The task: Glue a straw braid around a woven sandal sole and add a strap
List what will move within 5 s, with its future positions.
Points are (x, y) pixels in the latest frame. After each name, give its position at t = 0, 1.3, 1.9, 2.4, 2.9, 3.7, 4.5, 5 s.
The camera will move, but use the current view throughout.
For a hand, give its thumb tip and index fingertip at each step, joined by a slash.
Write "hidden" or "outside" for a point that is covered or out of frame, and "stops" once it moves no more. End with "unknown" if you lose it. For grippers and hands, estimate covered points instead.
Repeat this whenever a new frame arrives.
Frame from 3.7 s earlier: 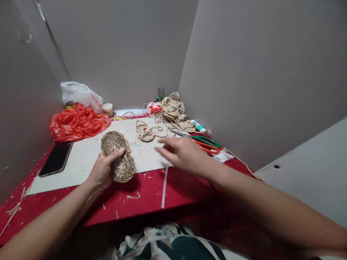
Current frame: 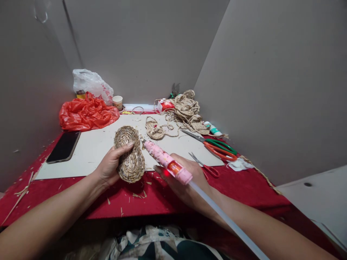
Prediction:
woven straw sandal sole: (129, 154) (130, 155) (130, 155) (130, 155) (129, 155) (129, 155) (130, 152) (144, 150)
pink hot glue gun with glue stick: (169, 164) (169, 159) (178, 158) (186, 156) (182, 145) (188, 151) (188, 129) hidden
left hand: (133, 146)/(136, 146) (136, 147)/(137, 147) (135, 147)/(137, 146) (135, 147)/(130, 141) (200, 216)/(223, 201) (209, 206)/(236, 196) (136, 151)/(128, 150) (147, 146)/(144, 146)
right hand: (159, 169)/(166, 174) (157, 167)/(158, 164) unknown

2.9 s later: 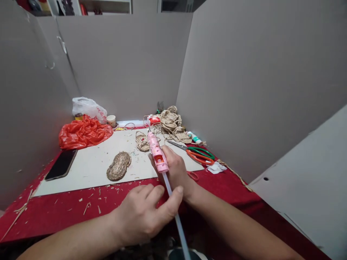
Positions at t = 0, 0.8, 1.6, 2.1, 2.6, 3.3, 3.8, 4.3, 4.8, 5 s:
woven straw sandal sole: (119, 166) (119, 166) (122, 166) (131, 161) (142, 163) (140, 164) (133, 158) (128, 156) (129, 157) (130, 160)
pink hot glue gun with glue stick: (158, 155) (158, 159) (161, 142) hidden hidden (161, 145) (165, 148) (158, 153) stops
left hand: (166, 209)/(180, 194) (170, 199)/(183, 188) (126, 164)/(120, 163) (133, 158)/(130, 158) (143, 161)/(141, 158) (146, 154)/(147, 154) (139, 149)/(137, 150) (133, 146)/(131, 147) (133, 147)/(132, 148) (133, 149)/(133, 149)
right hand: (155, 158)/(158, 161) (152, 162)/(156, 164) (147, 147)/(154, 156) unknown

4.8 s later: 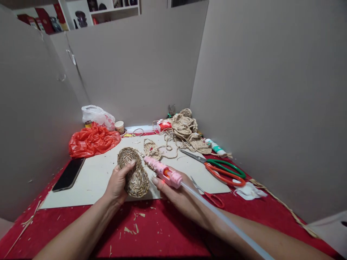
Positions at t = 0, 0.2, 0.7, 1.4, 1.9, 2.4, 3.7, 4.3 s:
woven straw sandal sole: (133, 172) (134, 176) (135, 175) (136, 175) (136, 175) (133, 172) (130, 170) (125, 166)
pink hot glue gun with glue stick: (164, 172) (164, 171) (164, 173) (166, 170) (168, 170) (168, 173) (166, 178) (165, 181)
left hand: (137, 162)/(136, 162) (137, 164)/(138, 164) (139, 165)/(140, 163) (139, 166)/(141, 163) (138, 165)/(140, 163) (135, 163)/(137, 162) (130, 160)/(132, 156) (126, 157)/(128, 155)
right hand: (154, 181)/(159, 184) (153, 179)/(155, 181) (154, 178)/(160, 185) (155, 175)/(154, 178) (155, 176)/(155, 182) (156, 179)/(163, 189) (155, 184)/(168, 195) (153, 187)/(152, 185)

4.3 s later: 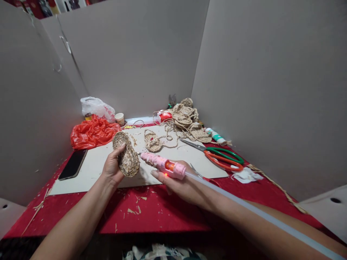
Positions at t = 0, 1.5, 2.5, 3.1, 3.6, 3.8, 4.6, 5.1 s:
woven straw sandal sole: (126, 154) (133, 163) stops
pink hot glue gun with glue stick: (165, 165) hidden (189, 157) stops
left hand: (127, 146)/(129, 143) (139, 155)/(138, 153) (140, 153)/(140, 149) (136, 150)/(136, 150) (137, 152)/(137, 151) (139, 153)/(138, 152) (140, 152)/(137, 150) (140, 153)/(139, 153)
right hand: (154, 171)/(152, 170) (142, 150)/(147, 151) (139, 168)/(138, 137) (144, 157)/(146, 153) (145, 159)/(143, 161) (147, 160)/(144, 163) (143, 179)/(142, 159) (144, 158)/(147, 161)

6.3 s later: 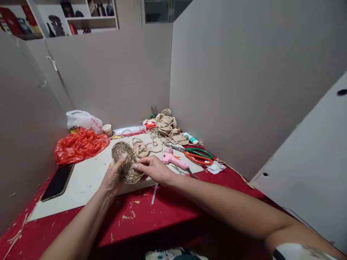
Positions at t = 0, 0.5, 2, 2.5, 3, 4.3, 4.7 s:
left hand: (129, 157)/(132, 157) (135, 162)/(135, 158) (138, 166)/(139, 157) (131, 158)/(132, 157) (127, 161)/(132, 158) (126, 155)/(126, 156) (132, 159)/(133, 160)
right hand: (130, 167)/(135, 175) (133, 160)/(132, 164) (128, 166)/(123, 163) (171, 207)/(172, 218) (129, 160)/(134, 158) (131, 152)/(136, 156) (133, 161)/(136, 164)

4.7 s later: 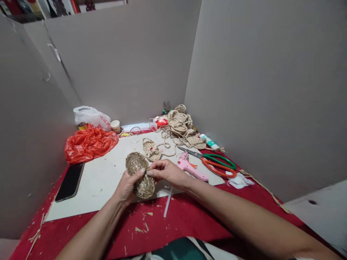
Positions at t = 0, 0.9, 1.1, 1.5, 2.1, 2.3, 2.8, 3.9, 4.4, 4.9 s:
woven straw sandal sole: (140, 176) (139, 174) (146, 160) (136, 169) (147, 175) (142, 170) (151, 173) (145, 185) (148, 183) (151, 186)
left hand: (145, 170)/(146, 169) (141, 166)/(142, 166) (145, 166)/(142, 159) (128, 163)/(149, 163) (136, 164)/(164, 171) (133, 162)/(159, 167) (138, 163)/(141, 157) (141, 167)/(140, 171) (140, 168)/(139, 165) (141, 169)/(143, 173)
right hand: (148, 174)/(150, 175) (144, 177)/(152, 185) (148, 174)/(149, 175) (160, 147)/(151, 146) (152, 133)/(135, 139) (151, 140)/(145, 148) (147, 162)/(149, 168) (145, 177)/(157, 184) (145, 183)/(153, 187) (147, 184)/(157, 187)

